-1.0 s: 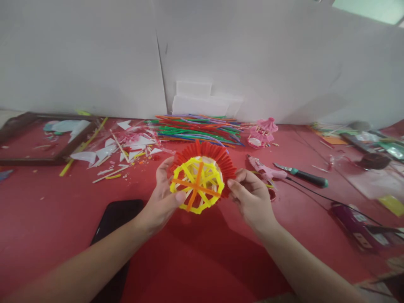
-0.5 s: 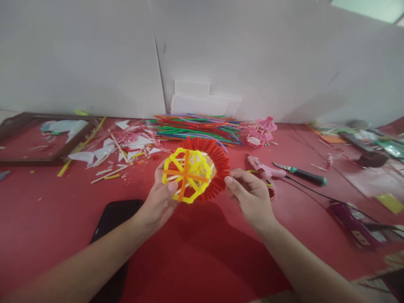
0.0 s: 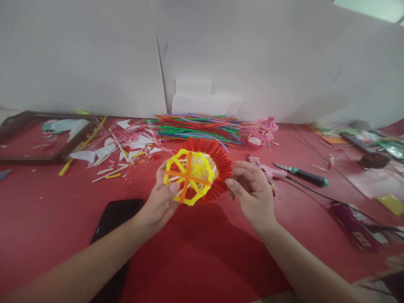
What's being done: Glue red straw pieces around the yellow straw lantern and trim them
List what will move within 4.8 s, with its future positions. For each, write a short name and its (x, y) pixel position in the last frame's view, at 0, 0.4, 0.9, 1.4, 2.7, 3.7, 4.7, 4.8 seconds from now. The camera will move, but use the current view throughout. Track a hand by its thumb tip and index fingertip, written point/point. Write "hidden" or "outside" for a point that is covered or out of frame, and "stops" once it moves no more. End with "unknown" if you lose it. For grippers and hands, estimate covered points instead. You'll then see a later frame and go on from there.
yellow straw lantern with red fringe: (198, 172) (198, 174) (201, 176) (200, 176) (200, 177) (200, 179) (190, 164) (189, 163)
left hand: (182, 181)/(175, 158) (182, 182)/(176, 157) (186, 190)/(175, 160) (186, 192)/(174, 160) (184, 195)/(175, 159) (186, 197)/(174, 162) (177, 175)/(167, 162) (175, 173)/(168, 164)
right hand: (227, 179)/(231, 167) (228, 179)/(226, 174) (225, 179)/(230, 179) (242, 168)/(234, 172) (228, 176)/(230, 182) (224, 178)/(232, 177) (246, 171)/(245, 171) (246, 170)/(245, 175)

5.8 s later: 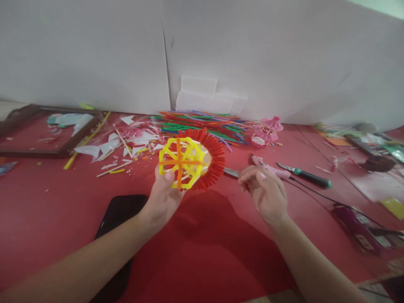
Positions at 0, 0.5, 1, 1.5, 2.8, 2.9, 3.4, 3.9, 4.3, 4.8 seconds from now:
yellow straw lantern with red fringe: (192, 160) (201, 169) (198, 165) (199, 166) (189, 157) (183, 152) (137, 194) (149, 216) (166, 216) (181, 191)
left hand: (177, 165)/(176, 160) (186, 182)/(178, 158) (182, 175)/(175, 158) (183, 176)/(175, 161) (171, 165)/(171, 155) (165, 162)/(163, 150) (73, 228)/(94, 182) (93, 263)/(109, 194) (136, 244)/(131, 193) (149, 231)/(135, 189)
right hand: (256, 172)/(243, 183) (271, 166)/(246, 153) (252, 165)/(253, 176) (246, 173)/(250, 177) (229, 175)/(226, 178) (222, 176)/(220, 178) (184, 177)/(186, 183) (208, 183)/(183, 172) (193, 258)/(210, 171) (200, 209)/(214, 170)

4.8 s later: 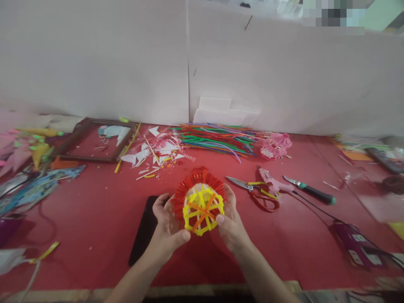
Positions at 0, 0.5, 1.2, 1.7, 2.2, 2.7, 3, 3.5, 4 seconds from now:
yellow straw lantern with red fringe: (201, 201) (182, 194) (174, 199) (180, 201) (186, 212) (185, 217) (186, 216) (186, 218) hidden
scissors with red and yellow handles: (254, 189) (254, 189) (253, 189) (245, 206) (248, 230) (246, 238) stops
left hand: (186, 228)/(169, 196) (166, 207)/(165, 197) (152, 207)/(153, 208) (157, 214)/(155, 211) (164, 226)/(160, 190) (159, 224)/(160, 187) (160, 224)/(162, 188) (162, 228)/(160, 191) unknown
right hand: (215, 218)/(225, 183) (246, 192)/(245, 186) (264, 201)/(258, 190) (245, 215)/(249, 214) (239, 244)/(253, 253) (240, 254)/(255, 260) stops

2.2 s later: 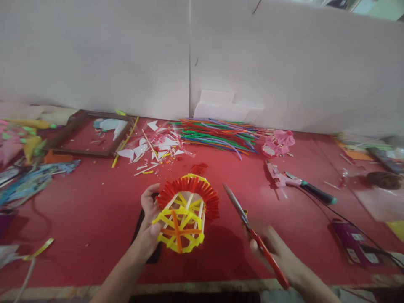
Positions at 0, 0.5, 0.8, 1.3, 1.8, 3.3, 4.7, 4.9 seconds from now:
yellow straw lantern with red fringe: (186, 210) (185, 214) (186, 214) (186, 216) hidden (178, 204) (154, 195) (172, 197)
scissors with red and yellow handles: (249, 229) (247, 237) (248, 237) (248, 237) (249, 237) (262, 226) (263, 210) (263, 210)
right hand: (239, 242)/(253, 251) (240, 253)/(255, 258) (242, 252)/(257, 257) (241, 252)/(258, 256) (241, 253)/(258, 256) (253, 233)/(264, 242) (228, 161)/(228, 155) (233, 161)/(229, 158)

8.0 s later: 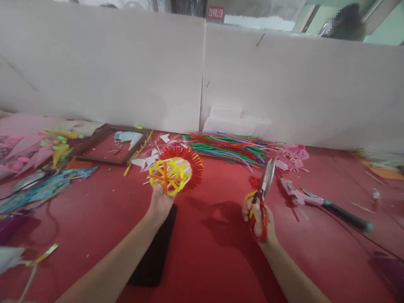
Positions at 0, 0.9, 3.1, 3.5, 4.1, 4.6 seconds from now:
yellow straw lantern with red fringe: (176, 170) (177, 175) hidden (195, 188) stops
scissors with red and yellow handles: (260, 199) (260, 202) (239, 218) (240, 219) (241, 218) (245, 220)
right hand: (254, 202)/(248, 210) (255, 206)/(248, 215) (233, 225)/(244, 233) (231, 226)/(247, 235) (226, 223)/(249, 230) (234, 224)/(252, 232)

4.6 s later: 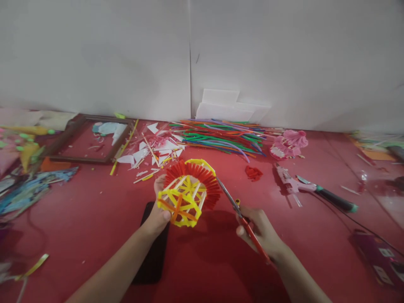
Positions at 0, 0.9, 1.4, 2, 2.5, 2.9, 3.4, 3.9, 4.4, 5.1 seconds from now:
left hand: (170, 212)/(164, 173) (172, 213)/(166, 171) (170, 212)/(166, 173) (168, 207)/(164, 171) (171, 209)/(169, 173) (172, 210)/(172, 172) (171, 210)/(172, 171) (169, 208)/(170, 171) (171, 210)/(174, 171) (170, 209)/(174, 171)
right hand: (231, 226)/(248, 228) (232, 226)/(247, 227) (226, 224)/(246, 228) (239, 220)/(247, 226) (235, 228)/(245, 230) (237, 227)/(246, 232) (230, 228)/(247, 233) (227, 225)/(246, 230) (234, 229)/(249, 232) (230, 229)/(246, 232)

